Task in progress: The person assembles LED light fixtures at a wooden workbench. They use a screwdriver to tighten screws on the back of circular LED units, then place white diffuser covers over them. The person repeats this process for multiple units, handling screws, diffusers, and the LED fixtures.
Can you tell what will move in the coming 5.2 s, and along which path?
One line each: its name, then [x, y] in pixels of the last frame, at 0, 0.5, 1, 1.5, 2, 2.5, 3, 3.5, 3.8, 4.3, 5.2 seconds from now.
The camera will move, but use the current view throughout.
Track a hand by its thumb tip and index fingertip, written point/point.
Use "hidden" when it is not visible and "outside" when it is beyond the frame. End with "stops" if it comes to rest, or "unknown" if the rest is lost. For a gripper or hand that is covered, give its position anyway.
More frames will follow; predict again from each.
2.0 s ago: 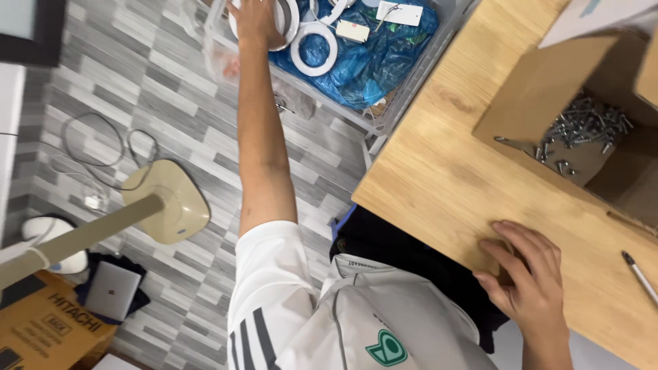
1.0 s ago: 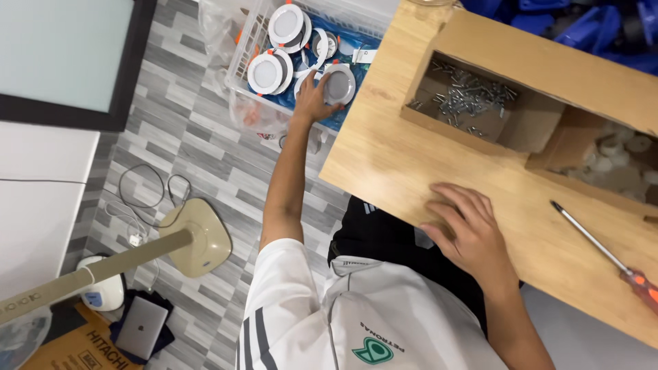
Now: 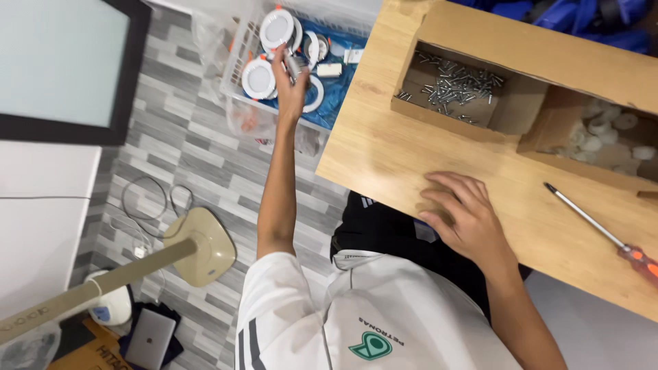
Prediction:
grey round LED housing with orange spring clips: [295, 69] [431, 176] [512, 213] [524, 224] [532, 216] [535, 231] [524, 237] [540, 239] [535, 233] [525, 229] [525, 230]
white plastic trim ring: [288, 70] [408, 170] [486, 207] [493, 201] [462, 186] [439, 175] [448, 178] stops
frosted white diffuser disc: hidden hidden [480, 205] [489, 199] [463, 186] [439, 176] [449, 179] stops
orange-handled screwdriver: [617, 243] [617, 243] [617, 243] [617, 243] [617, 243] [617, 243] [617, 243] [617, 243] [606, 253] [619, 264] [650, 289]
left hand: [312, 68]/[287, 38] [437, 225]/[396, 116] [503, 274]/[518, 168] [509, 237]/[524, 164] [444, 180]/[488, 152] [406, 173]/[411, 146] [527, 290]/[525, 210] [543, 277]/[547, 212] [544, 270]/[541, 209] [532, 263]/[531, 204] [531, 260]/[532, 204]
right hand: [422, 216]/[426, 201] [450, 230]/[465, 174] [521, 232]/[513, 178] [520, 250]/[526, 195] [574, 228]/[543, 189] [588, 231]/[543, 203] [572, 227]/[520, 227] [624, 278]/outside [641, 284]/outside unknown

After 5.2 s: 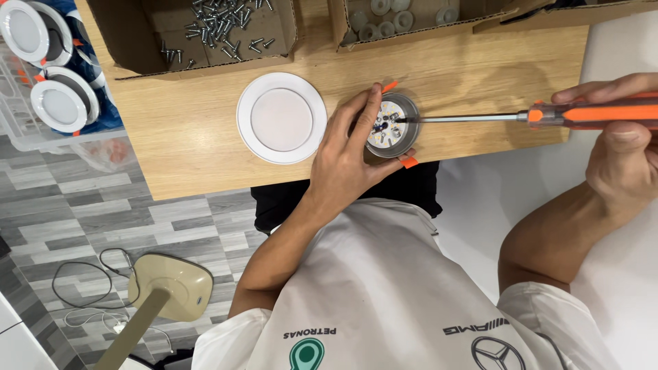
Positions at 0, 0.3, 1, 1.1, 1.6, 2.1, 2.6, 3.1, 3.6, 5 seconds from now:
orange-handled screwdriver: [526, 116] [525, 120] [500, 125] [499, 129] [501, 135] [496, 144] [519, 163] [499, 150] [489, 154] [519, 132]
right hand: [634, 108]/[593, 88] [630, 127]/[591, 95] [490, 155]/[528, 108] [495, 152]/[510, 111] [502, 163]/[513, 123] [501, 174]/[520, 123] [559, 190]/[543, 162] [525, 166]/[526, 148] [519, 183]/[530, 146] [559, 161]/[547, 127]

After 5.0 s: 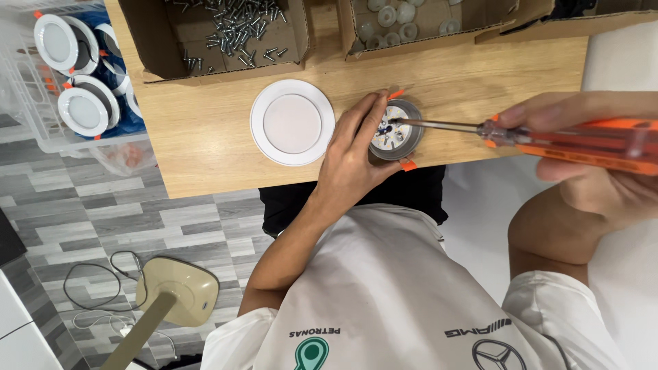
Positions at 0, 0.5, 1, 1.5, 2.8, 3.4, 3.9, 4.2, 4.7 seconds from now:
grey round LED housing with orange spring clips: [395, 129] [395, 128] [394, 128] [396, 127] [396, 146] [395, 203] [400, 196] [400, 208] [401, 219]
orange-handled screwdriver: [516, 136] [498, 126] [480, 167] [474, 150] [570, 123] [474, 203] [485, 198] [472, 207] [475, 214]
left hand: [413, 158]/[386, 102] [413, 157]/[386, 101] [411, 156]/[385, 100] [413, 159]/[386, 100] [406, 184]/[396, 121] [383, 245]/[391, 161] [378, 234]/[352, 201] [372, 241]/[354, 213] [370, 253]/[349, 224]
right hand: [553, 162]/[543, 131] [515, 150]/[508, 113] [520, 201]/[464, 163] [495, 191]/[497, 140] [544, 105]/[570, 59] [421, 195]/[426, 178] [425, 201]/[466, 179] [437, 215]/[471, 190] [437, 231]/[481, 204]

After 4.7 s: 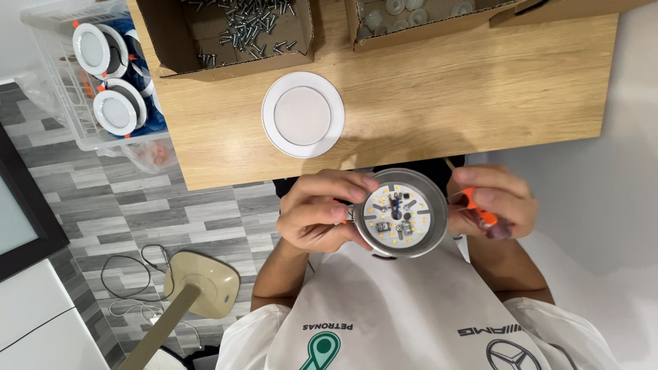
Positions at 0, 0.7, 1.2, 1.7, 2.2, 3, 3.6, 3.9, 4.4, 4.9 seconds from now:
grey round LED housing with orange spring clips: [400, 213] [400, 202] [391, 181] [354, 155] [349, 148] [352, 147] [360, 149] [354, 146] [350, 145] [340, 140]
orange-handled screwdriver: [478, 208] [477, 200] [452, 173] [507, 196] [520, 182] [511, 172] [517, 186] [508, 189] [503, 191] [499, 193]
left hand: [366, 245]/[343, 216] [375, 230]/[345, 211] [378, 197]/[368, 153] [354, 174]/[338, 161] [353, 168]/[336, 151] [360, 172]/[339, 153] [374, 181]/[346, 158] [369, 176]/[342, 156] [363, 175]/[336, 153] [354, 169]/[324, 149]
right hand: [440, 225]/[484, 198] [426, 233]/[463, 185] [421, 197]/[433, 162] [549, 213]/[520, 169] outside/[593, 169] outside/[584, 178] [610, 224]/[585, 173] [576, 223]/[564, 189] [578, 232]/[586, 185] [576, 230]/[577, 196]

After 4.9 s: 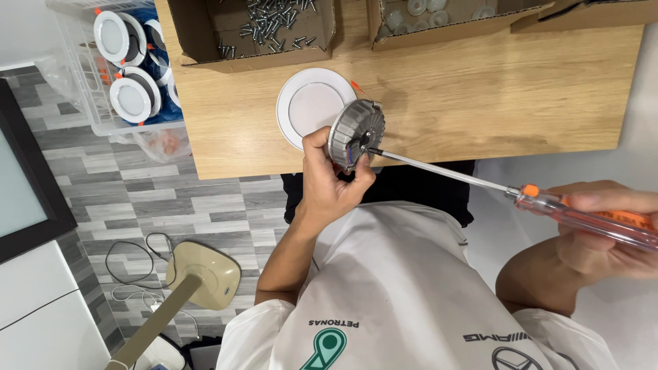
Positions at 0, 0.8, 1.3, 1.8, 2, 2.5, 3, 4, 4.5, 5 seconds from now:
grey round LED housing with orange spring clips: [357, 134] [358, 132] [354, 132] [359, 138] [373, 151] [414, 171] [422, 180] [388, 133] hidden hidden
orange-handled screwdriver: [519, 194] [518, 196] [514, 197] [599, 234] [548, 199] [468, 190] [473, 182] [469, 187] [473, 198] [463, 194]
left hand: [369, 165]/[340, 142] [375, 163]/[340, 144] [369, 163]/[336, 145] [362, 171]/[340, 153] [366, 180]/[353, 154] [402, 201]/[399, 170] [399, 187]/[423, 204] [355, 162]/[354, 145] unknown
right hand: [600, 235]/[603, 201] [599, 240]/outside [585, 250]/[629, 220] outside/[656, 209] [547, 174]/[602, 158] [431, 194]/[441, 139] [426, 203]/[436, 169] [455, 175]/[446, 144] [479, 178]/[456, 179] [468, 176]/[449, 179]

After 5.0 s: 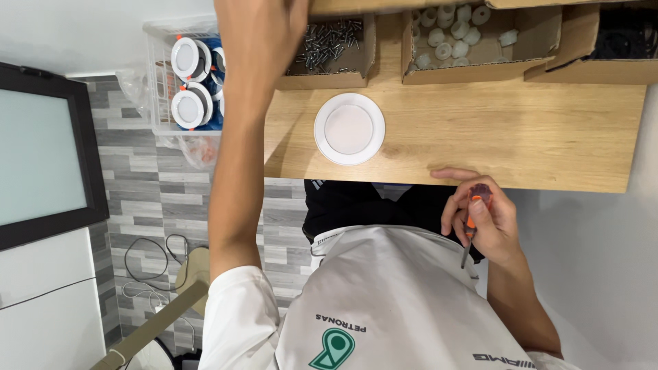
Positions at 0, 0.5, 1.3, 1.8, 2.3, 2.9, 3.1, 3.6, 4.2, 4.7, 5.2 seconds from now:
white plastic trim ring: [349, 128] [352, 128] [406, 167] [423, 161] [425, 168] [426, 170] [426, 171] [430, 172] [437, 170] [414, 174] [392, 169]
frosted white diffuser disc: [349, 129] [352, 131] [403, 168] [402, 139] [406, 101] [466, 50] [458, 49] [449, 45] [444, 49] stops
orange-handled screwdriver: [472, 220] [459, 214] [449, 214] [460, 214] [464, 217] [464, 216] [465, 217] [474, 216] [464, 216] [461, 229] [442, 213]
right hand: [477, 203]/[460, 206] [455, 195]/[440, 194] [434, 193]/[425, 192] [444, 185]/[428, 175] [450, 191]/[431, 176] [449, 192]/[429, 176] [450, 191]/[429, 177] [454, 197]/[435, 181] [432, 224]/[423, 192] [424, 226]/[421, 193] [414, 216]/[423, 171]

